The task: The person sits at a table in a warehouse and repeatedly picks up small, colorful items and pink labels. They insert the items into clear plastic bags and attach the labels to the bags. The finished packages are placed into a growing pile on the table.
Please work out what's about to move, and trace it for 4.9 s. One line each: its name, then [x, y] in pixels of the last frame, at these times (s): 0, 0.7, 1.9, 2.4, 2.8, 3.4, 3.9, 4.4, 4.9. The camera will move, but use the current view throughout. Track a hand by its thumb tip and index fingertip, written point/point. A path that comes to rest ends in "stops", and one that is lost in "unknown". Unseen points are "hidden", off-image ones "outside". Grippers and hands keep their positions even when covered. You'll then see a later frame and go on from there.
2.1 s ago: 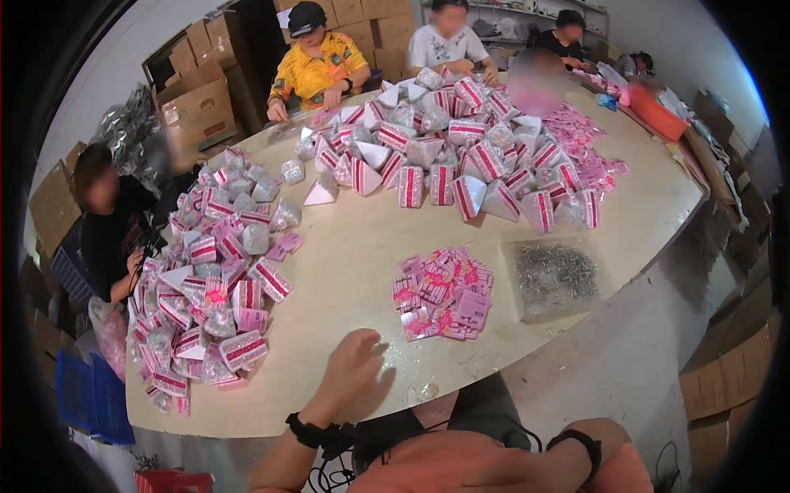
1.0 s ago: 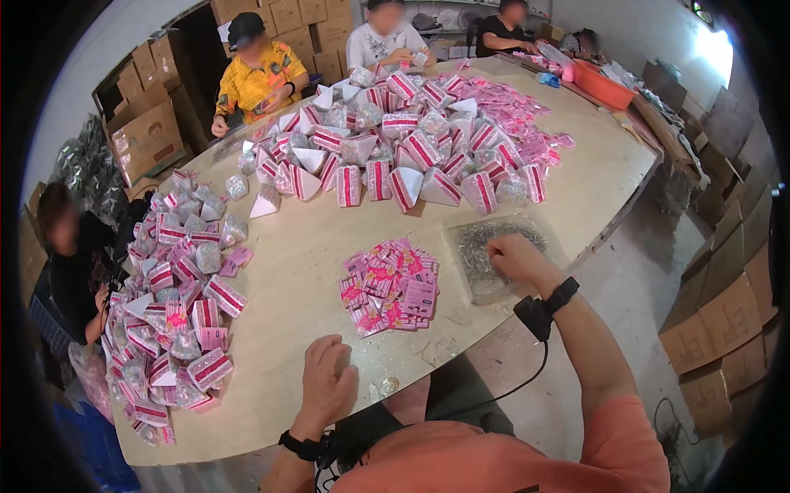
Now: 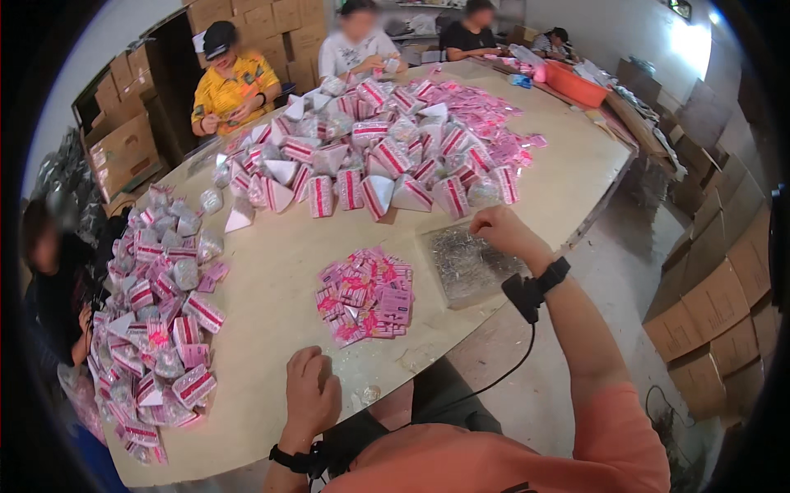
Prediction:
pink hang tag: hidden hidden [360, 274] [365, 309] [370, 321] [379, 325] [388, 325] [397, 340] [391, 358]
small metal pin: hidden [407, 299] [412, 329] [377, 299] [367, 304] [377, 307] hidden hidden hidden
left hand: [330, 380]/[327, 362] [333, 376]/[325, 355] [342, 270]/[343, 274] [351, 290]/[355, 297] [360, 297]/[364, 305] [354, 302]/[360, 300] [367, 324]/[375, 308] [368, 308]/[363, 312] [371, 322]/[364, 319]
right hand: [482, 231]/[477, 228] [422, 297]/[409, 294] [422, 327]/[420, 327] [385, 297]/[385, 292] [379, 306]/[378, 304] [391, 307]/[392, 303] [390, 298]/[390, 297] [389, 305]/[388, 301] [382, 316]/[376, 321]

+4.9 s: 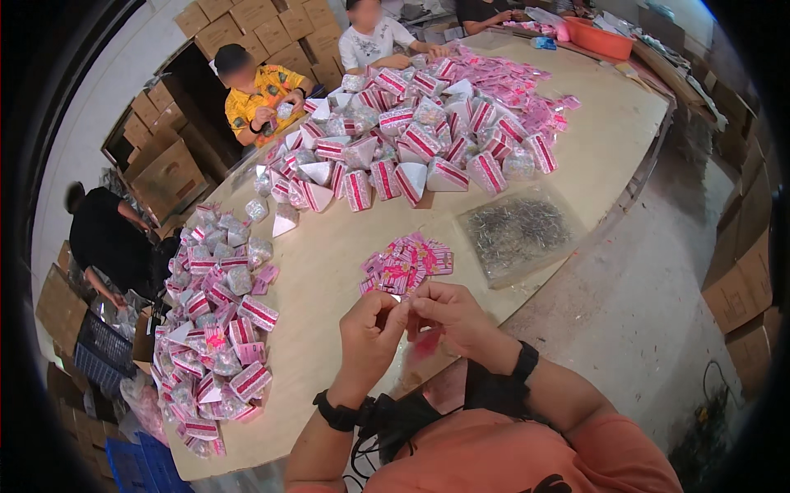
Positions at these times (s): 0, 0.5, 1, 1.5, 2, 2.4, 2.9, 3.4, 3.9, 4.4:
pink hang tag: [426, 344] [436, 364] [431, 346] [398, 334] [428, 366] hidden hidden hidden [474, 337] [476, 333]
left hand: [405, 310]/[399, 307] [403, 332]/[398, 322] [386, 314]/[378, 317] [389, 321]/[380, 323] [401, 338]/[396, 321] [402, 329]/[392, 329] [390, 320]/[386, 326] [385, 318]/[389, 329] [269, 227]/[269, 232] [289, 218]/[270, 199]
right hand: [415, 303]/[410, 308] [413, 324]/[413, 332] [413, 318]/[403, 312] [400, 314]/[394, 318] [411, 325]/[415, 332] [407, 337]/[391, 300] [402, 327]/[398, 318] [398, 330]/[394, 322] [441, 299]/[436, 298] [453, 304]/[451, 310]

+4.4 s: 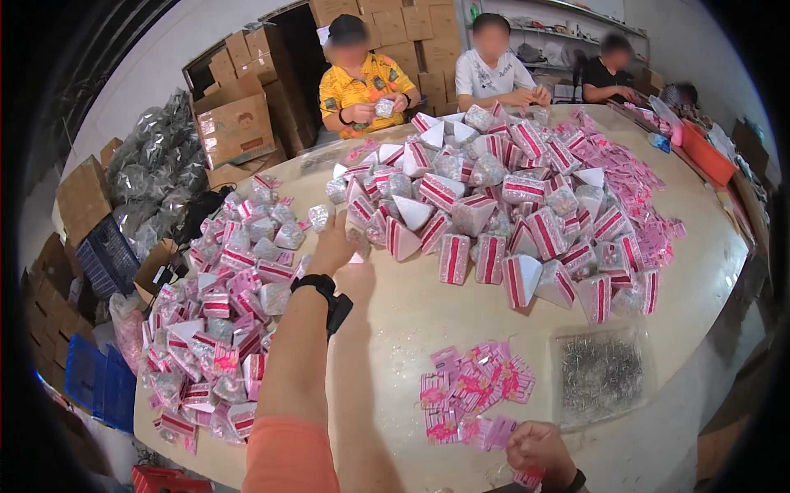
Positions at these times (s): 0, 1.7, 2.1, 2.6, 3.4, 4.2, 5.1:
cake slice ornament: [357, 246] [405, 336] [421, 342] [421, 345] [394, 413] [323, 450] [327, 455]
pink hang tag: [528, 478] [527, 470] [526, 471] [527, 471] outside hidden hidden
small metal pin: hidden [501, 427] [498, 431] [500, 430] [447, 464] [351, 486] [364, 485]
left hand: [356, 246]/[342, 214] [405, 343]/[406, 326] [407, 366]/[403, 319] [424, 346]/[424, 319] [356, 408]/[393, 393] [322, 477]/[297, 435] [331, 481]/[301, 446]
right hand: [520, 444]/[512, 444] [515, 429]/[508, 428] [516, 429]/[508, 428] [515, 431]/[507, 429] [463, 464]/[454, 461] outside/[359, 486] [374, 492]/[371, 485]

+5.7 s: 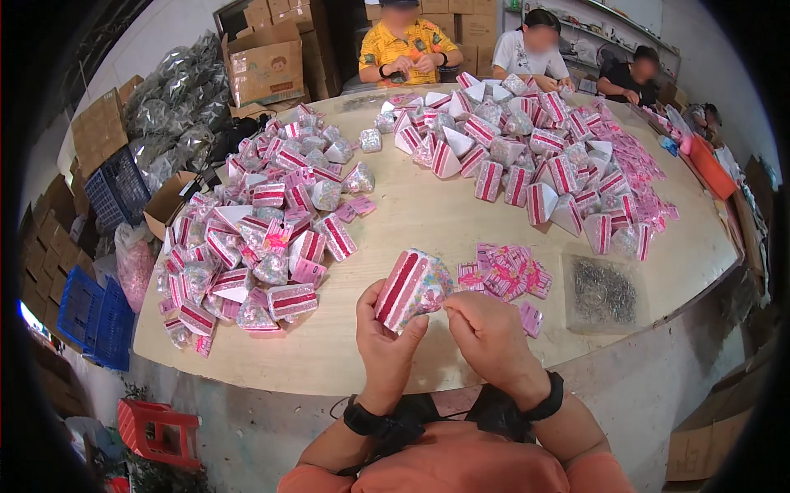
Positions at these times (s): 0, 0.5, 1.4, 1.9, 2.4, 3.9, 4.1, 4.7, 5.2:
cake slice ornament: [412, 291] [412, 291] [423, 288] [411, 293] [411, 296] [422, 295] [427, 296] stops
small metal pin: [442, 306] [440, 302] [437, 303] [436, 303] [440, 304] [451, 298] [453, 299] [458, 305] [458, 311]
left hand: [427, 317]/[388, 281] [422, 316]/[388, 284] [422, 314]/[410, 286] [426, 317]/[400, 283] [432, 321]/[395, 285] [443, 317]/[401, 286] [443, 316]/[403, 285] [439, 309]/[400, 275] [439, 317]/[399, 275]
right hand: [452, 312]/[450, 305] [450, 310]/[447, 305] [447, 311]/[443, 304] [445, 315]/[443, 306] [449, 316]/[450, 310] [461, 310]/[463, 309] [465, 311]/[466, 310] stops

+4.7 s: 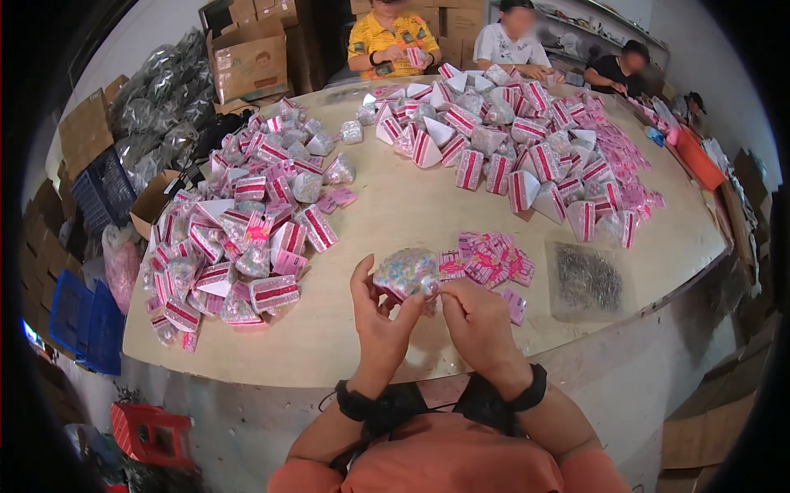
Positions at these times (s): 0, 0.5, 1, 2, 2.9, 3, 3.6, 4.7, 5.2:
left hand: [419, 296]/[379, 263] [419, 304]/[377, 263] [417, 305]/[380, 263] [418, 307]/[391, 272] [350, 256]/[349, 231] [369, 266]/[369, 239] [459, 266]/[442, 246] [426, 247]/[435, 254] [436, 253]/[440, 261]
right hand: [447, 296]/[444, 295] [448, 298]/[446, 301] [446, 302]/[447, 301] [444, 306]/[444, 283] [579, 283]/[579, 278] [579, 284]/[580, 278] [587, 270]/[588, 271] [590, 258]/[589, 260] [586, 264]/[588, 263]

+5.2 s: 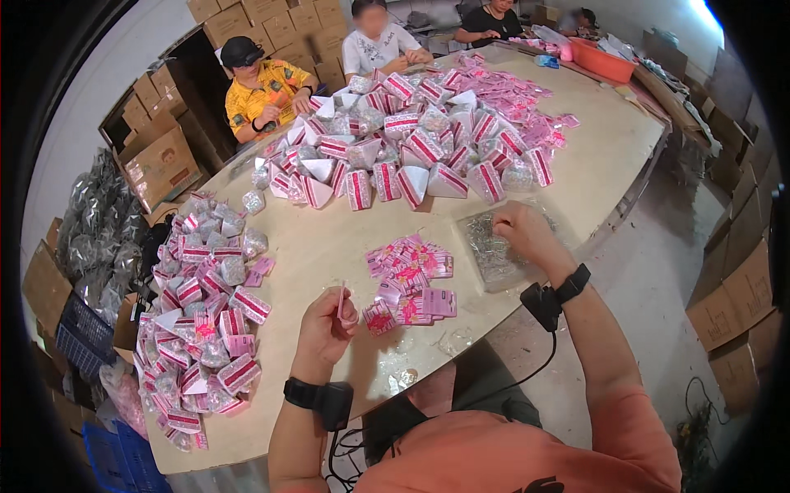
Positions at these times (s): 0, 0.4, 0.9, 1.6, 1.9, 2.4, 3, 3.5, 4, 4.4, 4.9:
pink hang tag: [343, 303] [356, 309] [359, 312] [379, 317] [384, 314] [392, 325] [403, 337] [411, 360] [422, 360] hidden hidden
small metal pin: hidden hidden hidden [444, 275] [419, 307] [395, 300] [392, 307] hidden hidden hidden hidden
left hand: [338, 289]/[345, 294] [346, 291]/[354, 298] [349, 294]/[354, 302] [360, 296]/[368, 305] [366, 296]/[376, 303] [381, 306]/[389, 315] [392, 314]/[384, 317] [375, 330]/[369, 327] [383, 342]/[375, 335] [386, 329]/[375, 341] [377, 323]/[375, 337]
right hand: [497, 227]/[500, 224] [506, 229]/[508, 227] [508, 226]/[510, 223] [450, 269]/[452, 269] [425, 301]/[429, 299] [408, 299]/[410, 295] [404, 302]/[401, 301] [384, 321]/[385, 330] [390, 334]/[393, 345] [386, 336]/[381, 323] [389, 337]/[396, 332]

